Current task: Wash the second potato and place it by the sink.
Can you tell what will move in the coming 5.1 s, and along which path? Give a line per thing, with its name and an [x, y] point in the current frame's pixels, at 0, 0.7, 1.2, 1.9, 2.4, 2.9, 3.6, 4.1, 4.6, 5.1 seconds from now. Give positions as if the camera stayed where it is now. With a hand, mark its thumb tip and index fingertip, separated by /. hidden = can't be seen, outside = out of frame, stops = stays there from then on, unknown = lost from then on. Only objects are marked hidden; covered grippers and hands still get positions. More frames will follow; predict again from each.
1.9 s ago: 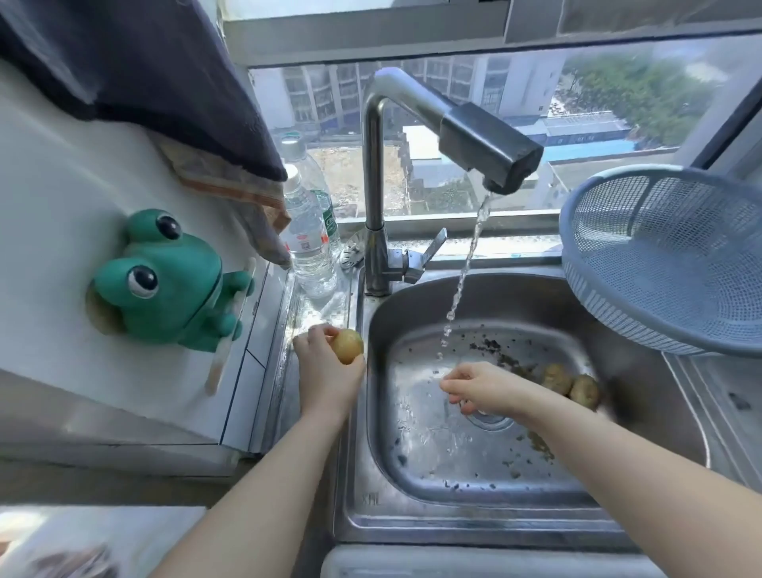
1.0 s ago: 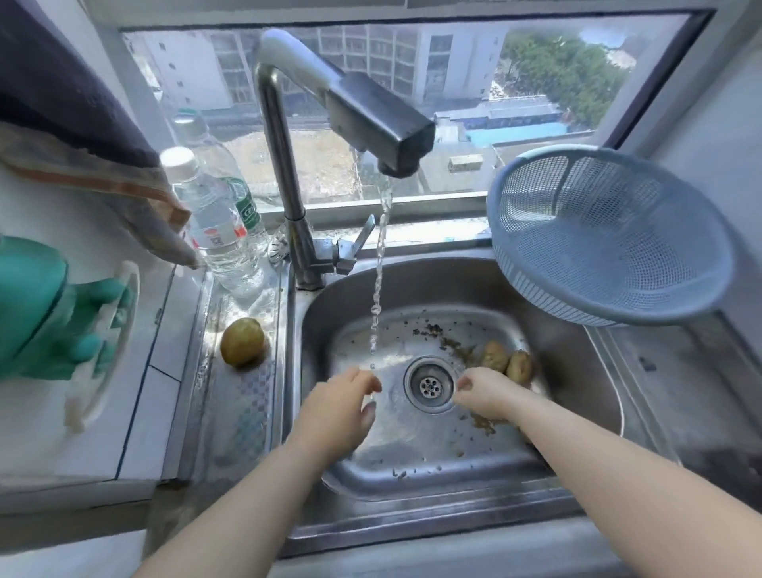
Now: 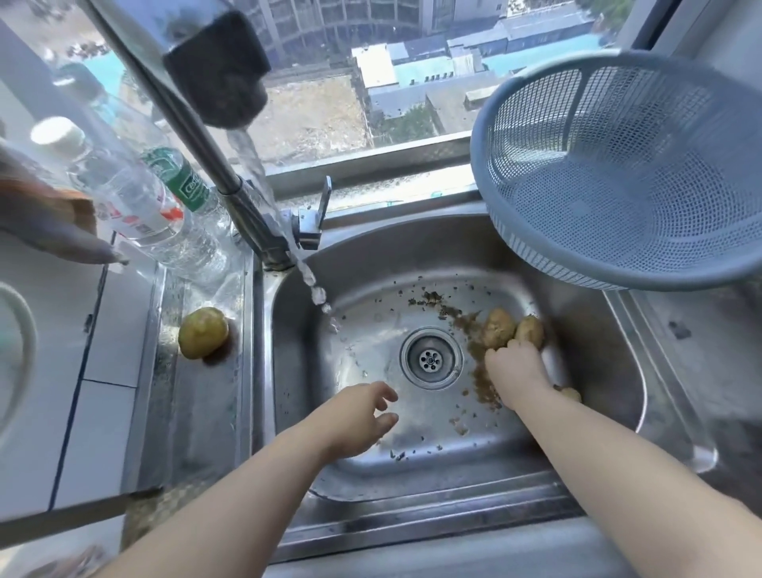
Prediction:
pale yellow potato: hidden [342, 334] [317, 326] [317, 334] [319, 344] [321, 344] [319, 330] [325, 358] [324, 349] [335, 356]
left hand: [396, 409]/[397, 391] [334, 324]/[369, 327] [307, 297]/[338, 326] [316, 298]/[346, 347] [320, 316]/[339, 338] [324, 317]/[345, 337] [323, 300]/[343, 319] [325, 339]/[341, 360] [323, 328]/[342, 352] [332, 334]/[350, 354]
right hand: [507, 366]/[494, 359] [322, 364]/[335, 310] [287, 314]/[286, 301] [303, 306]/[290, 304] [317, 329]/[305, 307] [319, 327]/[309, 315] [323, 317]/[306, 303] [324, 343]/[312, 326] [328, 337]/[309, 324] [333, 333]/[314, 329]

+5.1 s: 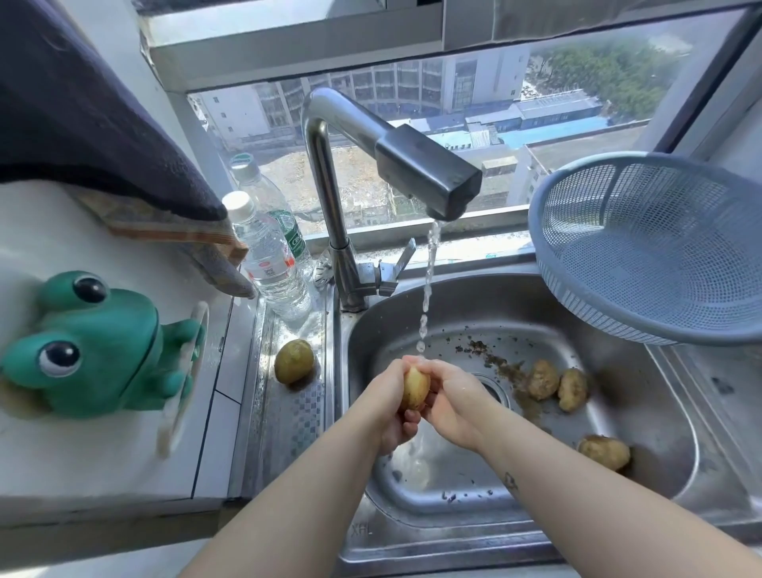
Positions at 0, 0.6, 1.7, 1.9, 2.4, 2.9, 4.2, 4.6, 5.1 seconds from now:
pale yellow potato: [416, 386] [411, 378] [414, 379] [408, 381] [408, 378] [420, 366] [420, 352] [421, 357] [418, 363]
left hand: [413, 367]/[430, 385] [413, 361]/[429, 382] [408, 361]/[426, 372] [403, 359]/[422, 378] [393, 359]/[421, 369] [416, 347]/[432, 341] [415, 323]/[431, 347] [422, 334]/[433, 358] [406, 341]/[434, 369]
right hand: [414, 366]/[398, 361] [409, 367]/[394, 361] [411, 360]/[394, 354] [411, 361]/[395, 355] [407, 347]/[389, 346] [423, 330]/[398, 339] [414, 331]/[404, 314] [414, 325]/[408, 343] [417, 327]/[403, 351]

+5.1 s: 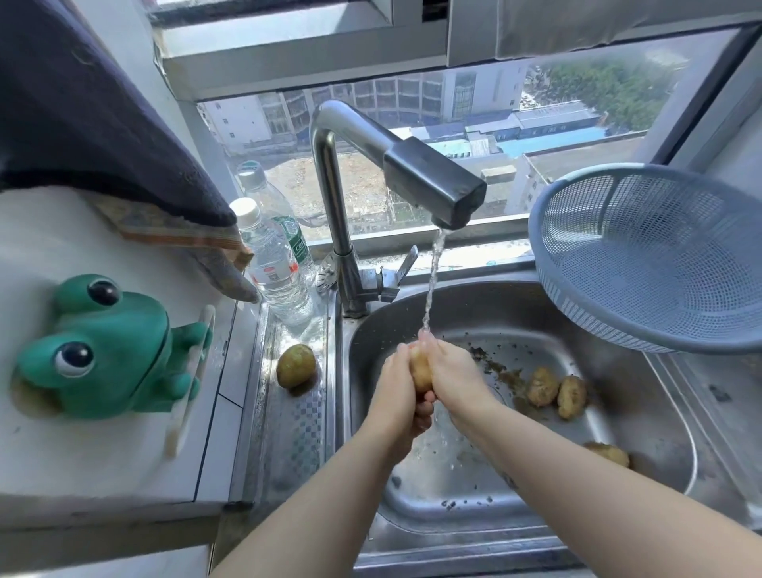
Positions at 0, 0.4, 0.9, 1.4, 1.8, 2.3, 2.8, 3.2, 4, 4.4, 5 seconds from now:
pale yellow potato: [420, 368] [415, 368] [410, 362] [434, 356] [418, 355] [427, 358] [423, 364] [426, 361] [435, 365] [429, 372] [429, 361]
left hand: [409, 347]/[436, 375] [395, 348]/[427, 383] [394, 350]/[422, 378] [436, 342]/[440, 349] [425, 325]/[423, 354] [444, 347]/[428, 342] [399, 333]/[433, 375] [428, 341]/[440, 352] [424, 347]/[447, 348] [421, 355]/[439, 358] [423, 343]/[423, 330]
right hand: [420, 333]/[405, 357] [405, 366]/[399, 345] [412, 364]/[403, 331] [444, 328]/[420, 349] [432, 338]/[399, 346] [444, 339]/[416, 351] [426, 342]/[412, 343] [434, 338]/[417, 336] [412, 379]/[416, 345] [413, 392]/[413, 348] [431, 333]/[412, 373]

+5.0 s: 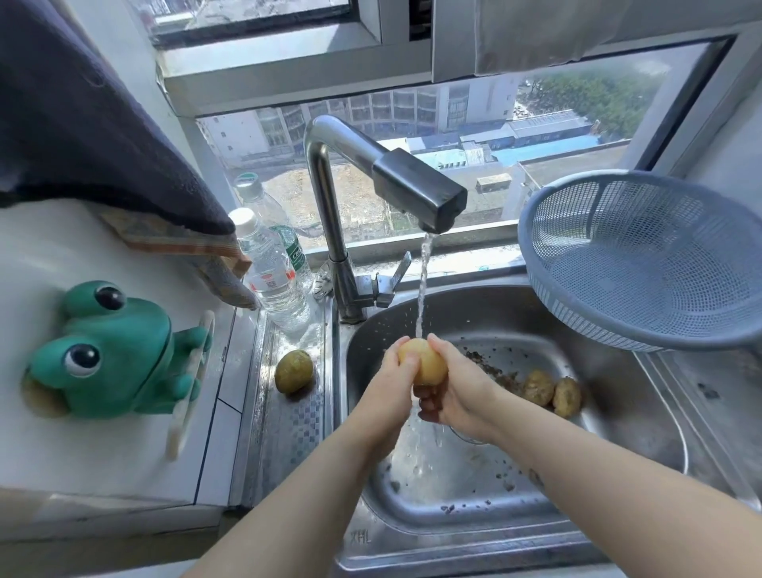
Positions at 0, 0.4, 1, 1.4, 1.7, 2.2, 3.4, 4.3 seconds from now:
pale yellow potato: [423, 362] [410, 354] [432, 364] [424, 364] [421, 364] [422, 358] [421, 347] [416, 355]
left hand: [416, 345]/[417, 333] [428, 335]/[424, 339] [419, 330]/[430, 325] [445, 348]/[442, 345] [407, 339]/[427, 343] [436, 339]/[438, 338] [411, 332]/[430, 333] [411, 333]/[428, 329]
right hand: [425, 335]/[407, 375] [426, 333]/[402, 380] [424, 333]/[396, 347] [438, 336]/[408, 378] [429, 328]/[404, 356] [435, 326]/[412, 368] [409, 338]/[415, 343] [409, 324]/[401, 320]

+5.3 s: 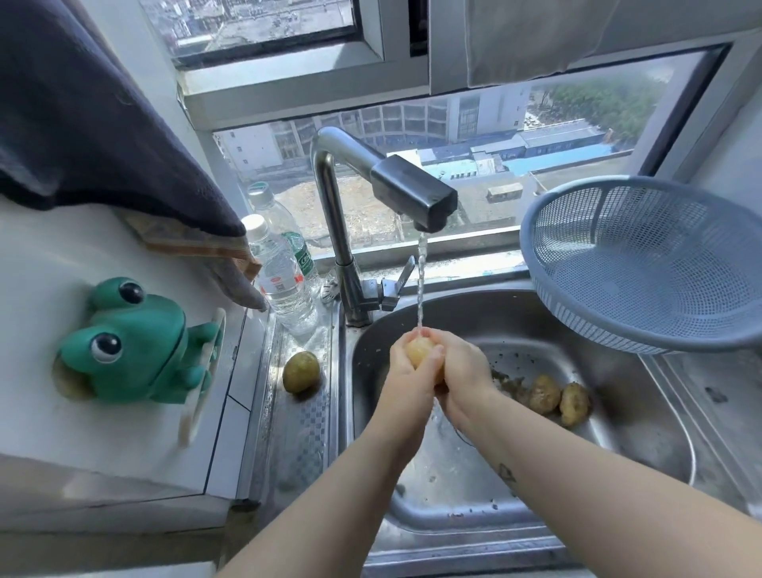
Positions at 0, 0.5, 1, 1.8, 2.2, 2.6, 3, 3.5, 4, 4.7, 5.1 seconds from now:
pale yellow potato: [421, 355] [419, 362] [414, 349] [454, 347] [402, 340] [375, 335] [388, 344] [420, 334] [414, 338] [433, 335] [413, 342]
left hand: [436, 346]/[430, 329] [416, 338]/[428, 337] [405, 337]/[414, 324] [446, 298]/[463, 320] [388, 310]/[407, 319] [358, 307]/[380, 324] [380, 325]/[396, 328] [385, 297]/[411, 302] [389, 306]/[410, 309] [420, 296]/[436, 298] [401, 301]/[422, 304]
right hand: [421, 333]/[411, 334] [399, 381]/[393, 331] [417, 318]/[402, 327] [443, 310]/[420, 346] [434, 302]/[393, 356] [434, 292]/[398, 338] [411, 322]/[403, 322] [413, 305]/[387, 309] [421, 298]/[398, 310] [429, 306]/[422, 289] [394, 310]/[392, 314]

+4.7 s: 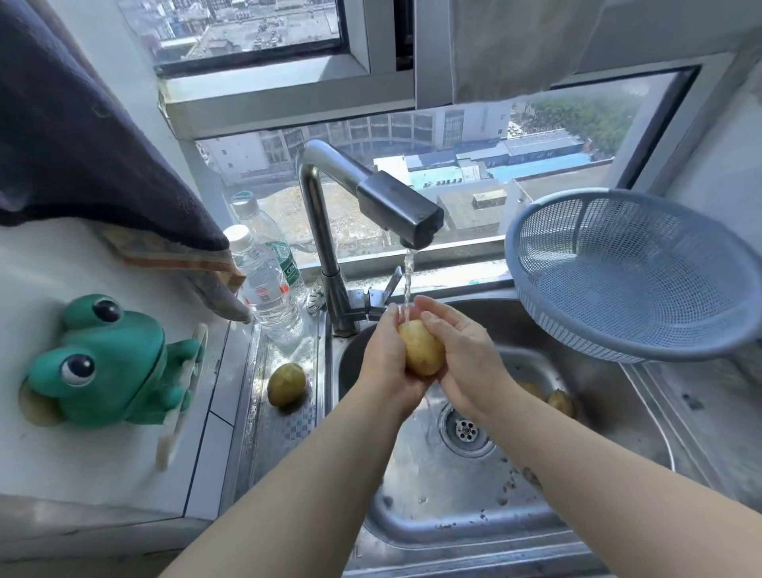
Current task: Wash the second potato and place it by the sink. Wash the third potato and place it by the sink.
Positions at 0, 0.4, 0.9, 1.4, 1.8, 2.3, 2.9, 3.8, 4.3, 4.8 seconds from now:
pale yellow potato: [420, 347] [402, 354] [410, 349] [407, 353] [410, 331] [410, 342] [407, 384] [320, 415] [281, 429] [281, 429]
left hand: [407, 308]/[424, 309] [388, 313]/[409, 316] [406, 328]/[400, 323] [405, 331]/[427, 327] [390, 323]/[409, 310] [386, 343]/[392, 323] [435, 395]/[431, 352] [311, 427]/[311, 400] [458, 468]/[460, 460] [457, 456]/[462, 447]
right hand: [416, 318]/[409, 301] [381, 322]/[380, 326] [408, 313]/[407, 294] [398, 372]/[392, 319] [390, 351]/[394, 318] [403, 311]/[386, 361] [399, 381]/[403, 387] [406, 418]/[409, 413] [580, 452]/[574, 438] [564, 461]/[560, 466]

